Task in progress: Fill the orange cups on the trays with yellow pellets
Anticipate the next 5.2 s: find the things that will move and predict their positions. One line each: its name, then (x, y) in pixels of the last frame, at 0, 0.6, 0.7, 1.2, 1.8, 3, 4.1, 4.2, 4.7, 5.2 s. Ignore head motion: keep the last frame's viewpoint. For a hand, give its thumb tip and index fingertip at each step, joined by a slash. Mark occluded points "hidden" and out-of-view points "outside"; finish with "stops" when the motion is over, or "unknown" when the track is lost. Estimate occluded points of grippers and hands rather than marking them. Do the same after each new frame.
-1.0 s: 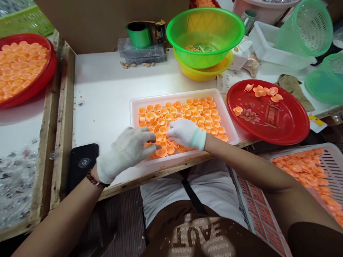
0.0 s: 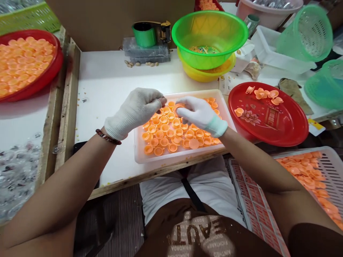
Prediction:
left hand: (162, 103)/(163, 108) (170, 119)/(171, 118) (168, 120)/(170, 118) (169, 127)/(168, 130) (176, 139)/(174, 139) (166, 136)/(162, 137) (145, 116)/(141, 117) (147, 113)/(142, 112) (145, 113)/(142, 114) (145, 109)/(143, 111)
right hand: (179, 109)/(176, 105) (187, 136)/(188, 138) (181, 140)/(183, 142) (194, 139)/(195, 140) (183, 133)/(180, 136) (196, 142)/(197, 140) (178, 139)/(176, 142) (178, 140)/(177, 144) (244, 107)/(244, 106) (250, 109)/(254, 102)

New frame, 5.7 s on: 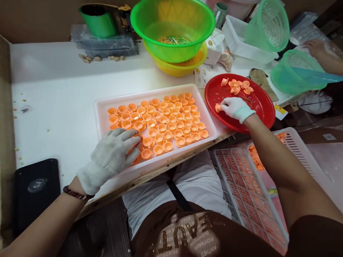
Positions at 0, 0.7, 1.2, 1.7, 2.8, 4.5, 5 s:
green plastic bowl: (173, 27) (173, 27) (173, 27) (173, 27) (173, 27) (176, 10) (68, 11)
yellow bowl of pellets: (175, 65) (175, 65) (175, 65) (175, 65) (175, 65) (175, 65) (172, 53)
white tray of orange cups: (155, 127) (155, 127) (155, 127) (155, 127) (155, 127) (144, 135) (137, 137)
small orange cup: (218, 108) (142, 125) hidden hidden hidden hidden hidden
left hand: (140, 145)/(140, 144) (145, 152)/(142, 146) (151, 151)/(151, 141) (169, 148)/(169, 152) (119, 181)/(124, 171) (174, 45)/(173, 45) (99, 71)/(96, 60)
right hand: (224, 106)/(223, 107) (148, 129)/(147, 131) (214, 91)/(216, 83) (226, 94)/(229, 86) (169, 141)/(171, 143) (193, 127)/(188, 122) (200, 50)/(204, 44)

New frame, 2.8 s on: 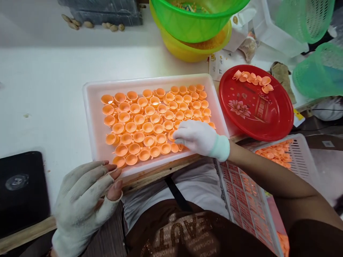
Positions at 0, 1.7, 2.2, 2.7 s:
green plastic bowl: (196, 7) outside outside outside
yellow bowl of pellets: (192, 46) (192, 46) (182, 33) hidden
white tray of orange cups: (155, 124) (146, 132) (136, 133) (136, 133)
left hand: (115, 185)/(121, 176) (194, 14)/(191, 16) (85, 40)/(82, 24) (82, 50)/(82, 40)
right hand: (174, 141)/(176, 143) (205, 130)/(199, 123) (227, 27)/(232, 19) unknown

